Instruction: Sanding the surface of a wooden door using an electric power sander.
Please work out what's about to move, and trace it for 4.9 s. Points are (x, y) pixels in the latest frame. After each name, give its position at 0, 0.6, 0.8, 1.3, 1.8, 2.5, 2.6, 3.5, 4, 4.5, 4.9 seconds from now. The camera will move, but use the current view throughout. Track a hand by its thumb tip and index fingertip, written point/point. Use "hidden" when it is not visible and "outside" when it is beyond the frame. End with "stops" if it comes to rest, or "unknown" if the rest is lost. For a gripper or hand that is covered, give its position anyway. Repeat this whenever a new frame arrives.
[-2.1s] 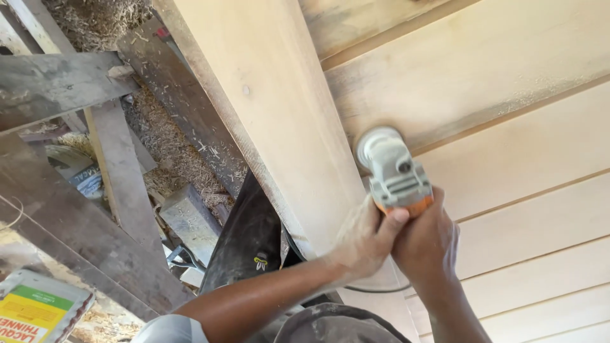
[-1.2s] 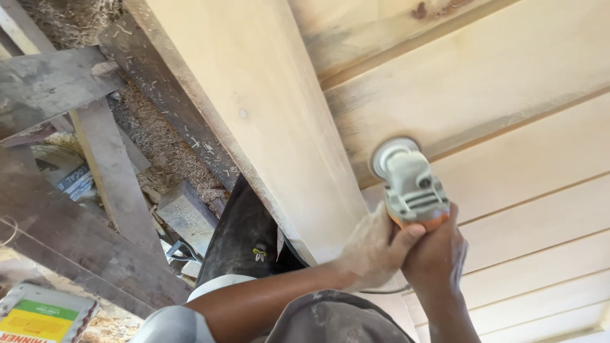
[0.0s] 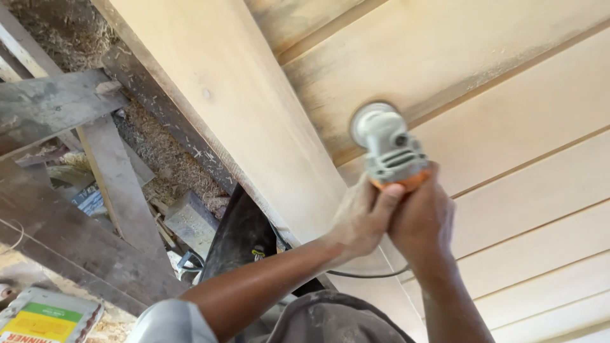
grey and orange corded power sander: (392, 154) (342, 120) (372, 178) (406, 243) (381, 187) (387, 205) (393, 215) (391, 208) (409, 246) (382, 191) (410, 250)
left hand: (399, 187)/(393, 175) (346, 152)/(350, 144) (379, 207)/(379, 191) (417, 275)/(418, 249) (387, 220)/(385, 204) (398, 242)/(394, 223) (401, 249)/(397, 230) (396, 241)/(395, 224) (416, 280)/(410, 255) (389, 229)/(390, 211) (421, 284)/(415, 260)
right hand: (385, 182)/(418, 171) (340, 154)/(374, 141) (366, 205)/(398, 189) (395, 262)/(428, 243) (378, 216)/(408, 199) (386, 236)/(415, 217) (389, 242)/(418, 222) (385, 233)/(416, 217) (402, 265)/(429, 252) (379, 221)/(409, 207) (405, 270)/(432, 256)

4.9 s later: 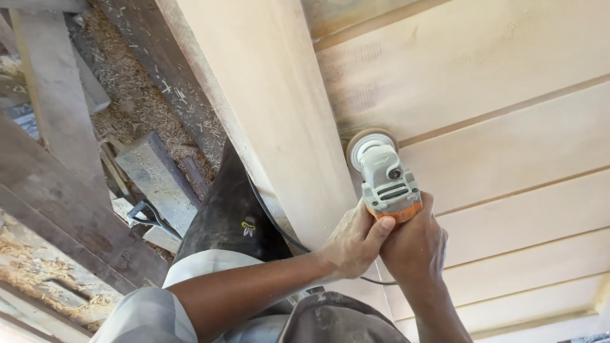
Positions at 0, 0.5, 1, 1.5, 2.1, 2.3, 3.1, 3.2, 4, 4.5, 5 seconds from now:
grey and orange corded power sander: (387, 185) (396, 141) (378, 118) (434, 89) (407, 141) (396, 163) (393, 150) (413, 144) (446, 125) (430, 117) (396, 114)
left hand: (395, 216)/(390, 200) (396, 172)/(389, 163) (390, 138)/(387, 128) (430, 120)/(414, 119) (408, 173)/(401, 164) (403, 187)/(397, 175) (405, 182)/(405, 163) (417, 174)/(416, 157) (451, 157)/(443, 146) (438, 145)/(432, 129) (410, 145)/(411, 128)
right hand: (377, 210)/(411, 198) (378, 170)/(414, 160) (375, 141)/(412, 128) (396, 124)/(441, 114) (385, 173)/(422, 163) (384, 187)/(421, 176) (392, 176)/(424, 167) (403, 171)/(437, 164) (433, 158)/(471, 145) (420, 145)/(455, 130) (392, 149)/(431, 129)

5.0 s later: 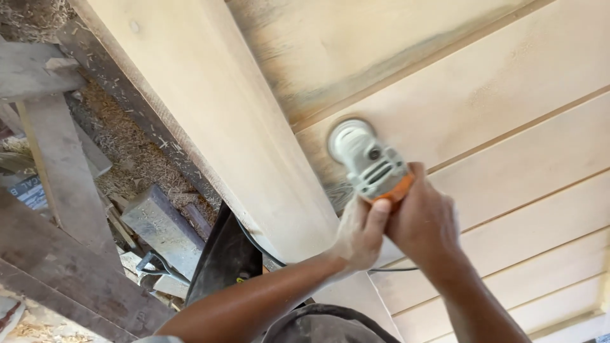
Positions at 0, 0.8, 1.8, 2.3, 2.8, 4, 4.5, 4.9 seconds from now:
grey and orange corded power sander: (370, 167) (371, 175) (450, 156) (393, 201) (375, 241) (374, 233) (398, 289) (406, 278)
left hand: (384, 198)/(385, 176) (383, 209)/(388, 190) (465, 196)/(445, 193) (403, 230)/(394, 224) (385, 273)/(383, 258) (384, 271)/(379, 252) (413, 327)/(404, 300) (421, 315)/(410, 287)
right hand: (371, 197)/(402, 174) (376, 200)/(406, 182) (429, 189)/(455, 174) (387, 226)/(414, 214) (372, 265)/(399, 251) (371, 259)/(398, 245) (394, 307)/(418, 292) (402, 294)/(426, 279)

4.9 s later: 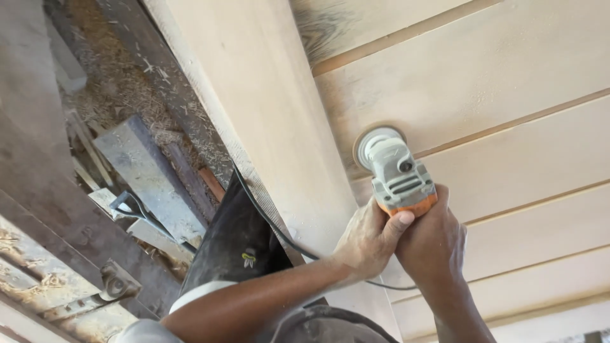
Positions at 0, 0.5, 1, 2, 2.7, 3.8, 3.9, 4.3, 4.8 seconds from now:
grey and orange corded power sander: (397, 178) (382, 111) (388, 178) (388, 110) (429, 171) (481, 100) (509, 112) (391, 201) (396, 242)
left hand: (410, 209)/(401, 193) (396, 135)/(388, 134) (400, 202)/(396, 182) (403, 128)/(398, 125) (450, 192)/(438, 181) (497, 132)/(490, 129) (516, 145)/(497, 148) (408, 230)/(397, 219) (410, 280)/(402, 259)
right hand: (389, 202)/(423, 187) (374, 142)/(411, 126) (381, 204)/(416, 189) (387, 143)/(424, 123) (422, 200)/(456, 185) (463, 138)/(497, 126) (470, 148)/(513, 138) (382, 233)/(418, 215) (387, 267)/(419, 254)

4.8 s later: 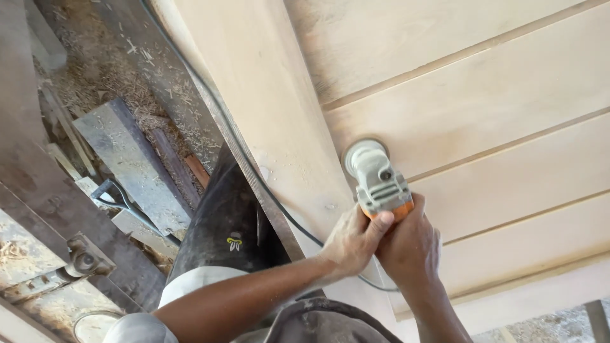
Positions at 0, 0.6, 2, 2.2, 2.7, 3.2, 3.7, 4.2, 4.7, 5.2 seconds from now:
grey and orange corded power sander: (378, 185) (385, 199) (384, 202) (391, 217) (350, 112) (384, 203) (385, 185) (389, 207) (370, 149) (414, 180)
left hand: (391, 211)/(386, 205) (397, 227)/(390, 219) (393, 235)/(388, 220) (398, 245)/(390, 233) (360, 142)/(364, 138) (394, 231)/(388, 217) (396, 222)/(391, 212) (400, 240)/(395, 223) (381, 180)/(381, 171) (434, 213)/(428, 201)
right hand: (370, 215)/(404, 200) (372, 225)/(409, 208) (375, 231)/(408, 217) (380, 242)/(413, 226) (349, 150)/(383, 135) (376, 231)/(410, 211) (379, 222)/(411, 205) (383, 235)/(415, 218) (364, 187)/(402, 162) (410, 208)/(440, 198)

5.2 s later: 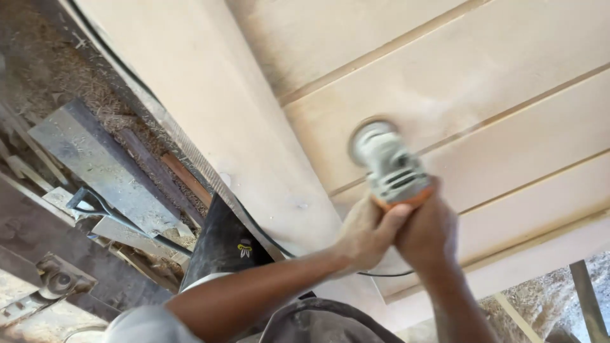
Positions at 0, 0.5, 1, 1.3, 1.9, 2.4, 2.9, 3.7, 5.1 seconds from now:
grey and orange corded power sander: (393, 172) (355, 169) (350, 170) (398, 177) (546, 110) (551, 86) (379, 130) outside (372, 221)
left hand: (414, 210)/(408, 192) (379, 195)/(383, 177) (371, 202)/(381, 180) (413, 208)/(427, 193) (579, 139)/(550, 131) (575, 115)/(567, 117) (398, 168)/(411, 150) outside/(576, 120) (382, 259)/(376, 243)
right hand: (390, 202)/(421, 188) (368, 188)/(400, 170) (369, 196)/(393, 175) (393, 214)/(423, 180) (522, 146)/(565, 128) (506, 126)/(549, 108) (389, 167)/(419, 145) (604, 69)/outside (366, 253)/(399, 233)

